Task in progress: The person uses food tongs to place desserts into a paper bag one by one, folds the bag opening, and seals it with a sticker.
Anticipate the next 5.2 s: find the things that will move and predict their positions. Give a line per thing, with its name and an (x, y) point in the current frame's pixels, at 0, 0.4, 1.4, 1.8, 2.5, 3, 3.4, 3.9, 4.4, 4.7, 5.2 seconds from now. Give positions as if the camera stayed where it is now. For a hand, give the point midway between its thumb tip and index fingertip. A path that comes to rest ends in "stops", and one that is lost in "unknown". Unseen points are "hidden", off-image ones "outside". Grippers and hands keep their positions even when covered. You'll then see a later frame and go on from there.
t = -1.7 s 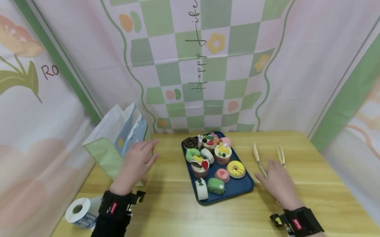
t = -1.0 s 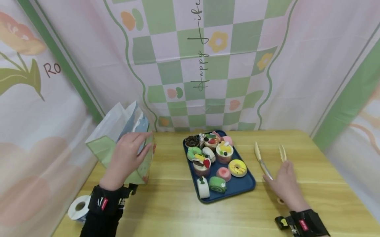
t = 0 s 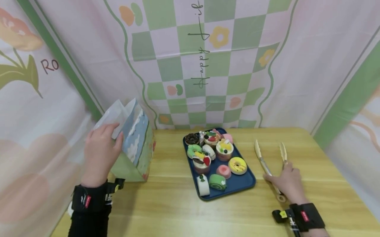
blue and green paper bag: (128, 140) (127, 140) (127, 139) (130, 142) (134, 145) (139, 148) (145, 148) (151, 148) stops
cream-tipped metal food tongs: (275, 166) (275, 166) (274, 166) (275, 166) (270, 164) (267, 164) (263, 168) (261, 173) (261, 176) stops
left hand: (126, 129) (123, 135) (127, 141) (131, 142) (139, 150) (145, 154) (153, 155) (160, 157) (163, 158) (159, 156) (157, 159)
right hand: (282, 172) (283, 172) (283, 172) (284, 172) (279, 169) (278, 169) (275, 172) (275, 178) (273, 181) stops

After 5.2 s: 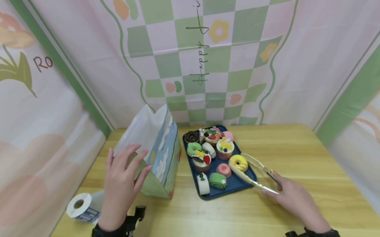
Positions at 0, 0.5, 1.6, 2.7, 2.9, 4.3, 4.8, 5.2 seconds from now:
cream-tipped metal food tongs: (261, 176) (261, 177) (261, 152) (214, 121) (199, 120) (170, 131) (174, 127) (192, 126)
yellow donut: (239, 163) (239, 162) (238, 133) (184, 106) (168, 108) (142, 125) hidden hidden
left hand: (155, 160) (153, 161) (153, 163) (152, 165) stops
right hand: (274, 181) (274, 182) (276, 161) (228, 124) (213, 123) (184, 131) (188, 129) (204, 128)

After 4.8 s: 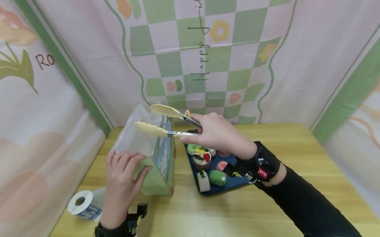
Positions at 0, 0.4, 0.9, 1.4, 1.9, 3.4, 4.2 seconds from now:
cream-tipped metal food tongs: (176, 125) (194, 124) (213, 130) (225, 141) (234, 153) (242, 181) (243, 188)
right hand: (190, 126) (206, 126) (228, 133) (239, 147) (248, 155) (256, 183) (255, 192)

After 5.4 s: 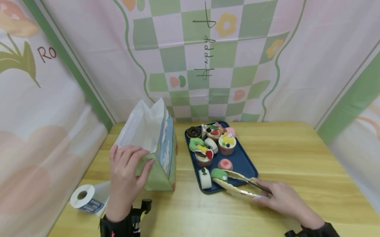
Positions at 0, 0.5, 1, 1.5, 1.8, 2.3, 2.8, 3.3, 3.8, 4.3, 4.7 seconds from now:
cream-tipped metal food tongs: (245, 186) (248, 179) (248, 169) (244, 159) (241, 153) (236, 141) (226, 128) (214, 123) (198, 123) (184, 126) (180, 126)
green roll cake: (219, 176) (220, 167) (220, 155) (216, 143) (214, 137) (208, 124) (197, 111) (181, 106) (164, 109) (149, 113) (147, 116)
right hand: (258, 190) (261, 183) (262, 173) (259, 162) (257, 157) (252, 150) (241, 136) (230, 128) (213, 130) (199, 131) (195, 129)

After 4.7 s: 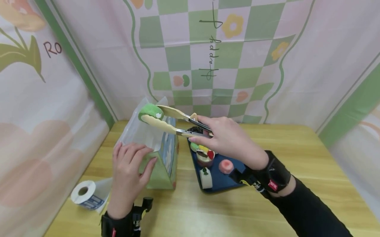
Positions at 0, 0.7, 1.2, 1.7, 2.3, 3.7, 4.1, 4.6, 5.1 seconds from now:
cream-tipped metal food tongs: (183, 125) (192, 125) (208, 130) (218, 137) (227, 146) (243, 167) (246, 172) (247, 177) (246, 180)
right hand: (198, 128) (206, 129) (222, 138) (231, 145) (239, 153) (256, 171) (258, 177) (258, 181) (256, 184)

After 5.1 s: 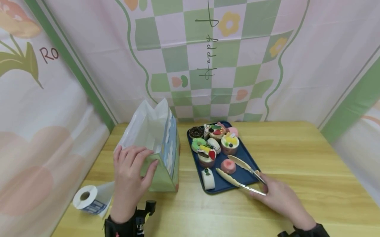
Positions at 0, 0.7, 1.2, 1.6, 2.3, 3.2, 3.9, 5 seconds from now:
cream-tipped metal food tongs: (248, 179) (248, 179) (248, 178) (248, 174) (246, 162) (240, 142) (228, 132) (198, 127)
small round pink dessert: (228, 166) (228, 166) (229, 164) (230, 159) (228, 144) (218, 125) (203, 116) (170, 111)
right hand: (259, 183) (259, 185) (260, 183) (262, 179) (261, 172) (255, 156) (244, 146) (215, 138)

